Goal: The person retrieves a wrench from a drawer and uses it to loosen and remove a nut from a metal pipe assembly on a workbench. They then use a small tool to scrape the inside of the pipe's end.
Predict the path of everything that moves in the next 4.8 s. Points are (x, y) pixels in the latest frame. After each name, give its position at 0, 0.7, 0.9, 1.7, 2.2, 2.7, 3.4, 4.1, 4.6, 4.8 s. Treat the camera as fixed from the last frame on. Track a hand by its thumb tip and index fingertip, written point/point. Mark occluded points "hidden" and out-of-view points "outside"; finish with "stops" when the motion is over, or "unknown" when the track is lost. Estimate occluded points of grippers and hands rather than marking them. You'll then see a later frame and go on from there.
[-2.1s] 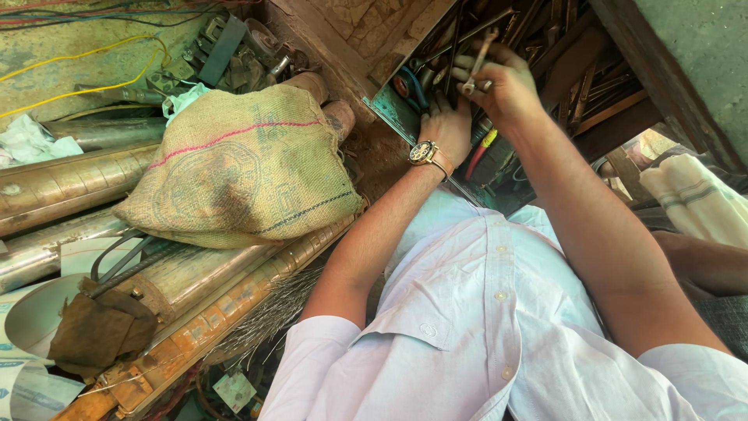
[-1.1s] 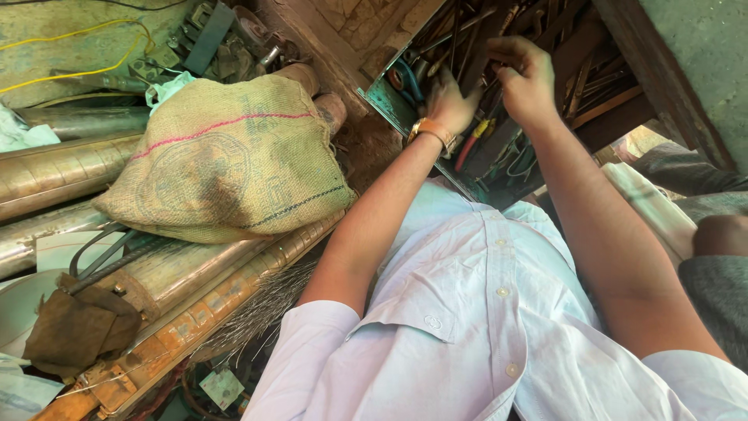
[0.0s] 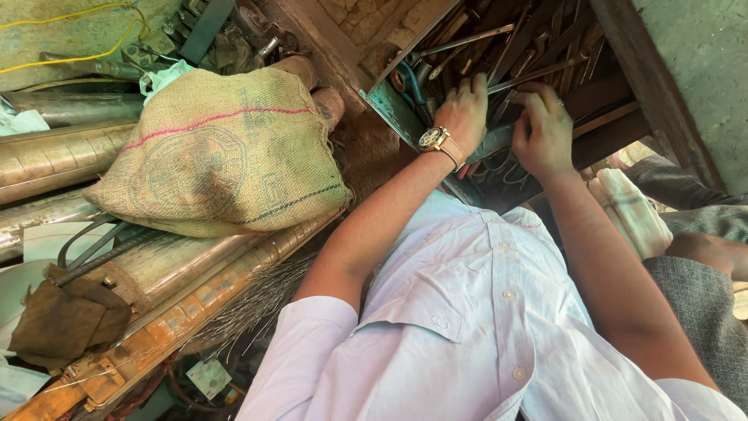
red and yellow pliers: (470, 161) (470, 161) (470, 161) hidden hidden (472, 130) (466, 133) (477, 156) (442, 73) (436, 71)
long tool with grey wrapped handle: (497, 140) (491, 149) (488, 148) (491, 152) (525, 178) (543, 195) (545, 202) (532, 173) (509, 171) (499, 158)
bunch of thin metal tools: (514, 80) (477, 32) (476, 31) (442, 45) (442, 45) (442, 45) (442, 45) (442, 45) hidden hidden
left hand: (474, 108)/(478, 76) (435, 47)/(438, 36) (429, 46)/(429, 29) (507, 121)/(476, 91) (512, 155)/(486, 108) (528, 173)/(502, 113) (535, 166)/(509, 131) (500, 134)/(484, 88) (450, 72)/(456, 10) (400, 68)/(402, 57)
right hand: (526, 116)/(517, 101) (526, 127)/(514, 123) (527, 126)/(514, 122) (471, 84)/(468, 74) (497, 105)/(501, 99) (510, 117)/(510, 109) (462, 112)/(465, 100) (540, 151)/(587, 127) (525, 158)/(551, 129) (497, 159)/(522, 121)

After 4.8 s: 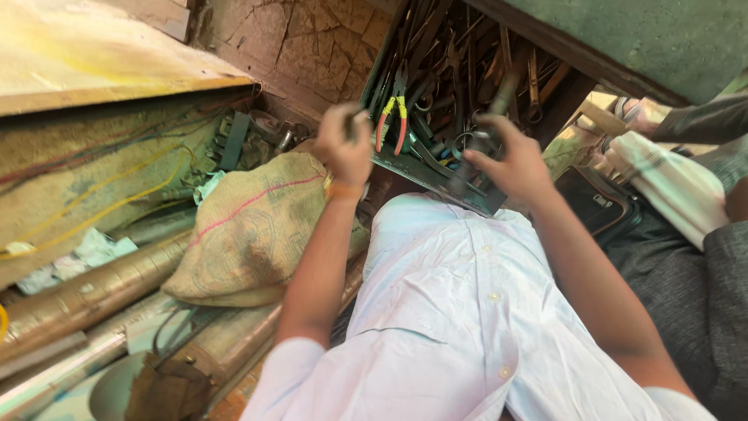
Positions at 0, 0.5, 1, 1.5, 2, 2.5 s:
metal tool drawer: (467, 99) (450, 110) (449, 111) (457, 91) (519, 54) (519, 54)
left hand: (361, 116)/(357, 108) (402, 121)/(408, 119) (402, 129)/(410, 126) (408, 98)/(419, 96) (449, 101)/(450, 106) (497, 156)/(519, 150)
right hand: (466, 159)/(477, 120) outside (430, 198)/(419, 167) (446, 150)/(439, 127) (521, 199)/(525, 189) (460, 280)/(463, 276)

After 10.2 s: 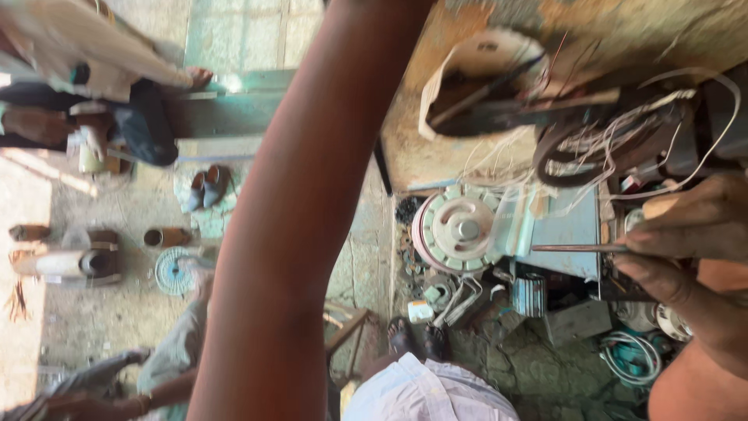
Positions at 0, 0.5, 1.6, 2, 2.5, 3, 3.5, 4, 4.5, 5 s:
thin dark metal rod: (581, 248) (466, 336) outside hidden hidden hidden hidden hidden hidden hidden
right hand: (633, 264)/(639, 240) (467, 346)/(461, 338) outside outside outside outside outside outside outside outside

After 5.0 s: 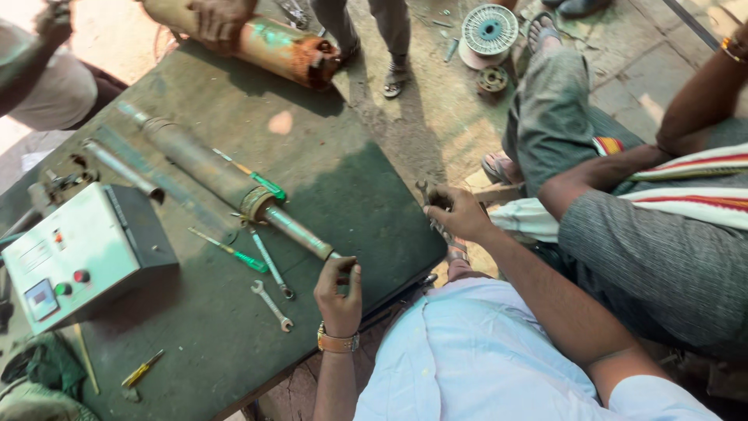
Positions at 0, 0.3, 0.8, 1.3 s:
small open-ended wrench: (430, 195) (467, 204) (508, 224) (439, 113)
left hand: (357, 264)/(354, 259) (376, 254)/(374, 247) (398, 261)/(393, 244) (403, 251)/(394, 238)
right hand: (427, 210)/(428, 206) (462, 213)/(463, 210) (490, 223)/(490, 228) (427, 114)/(425, 117)

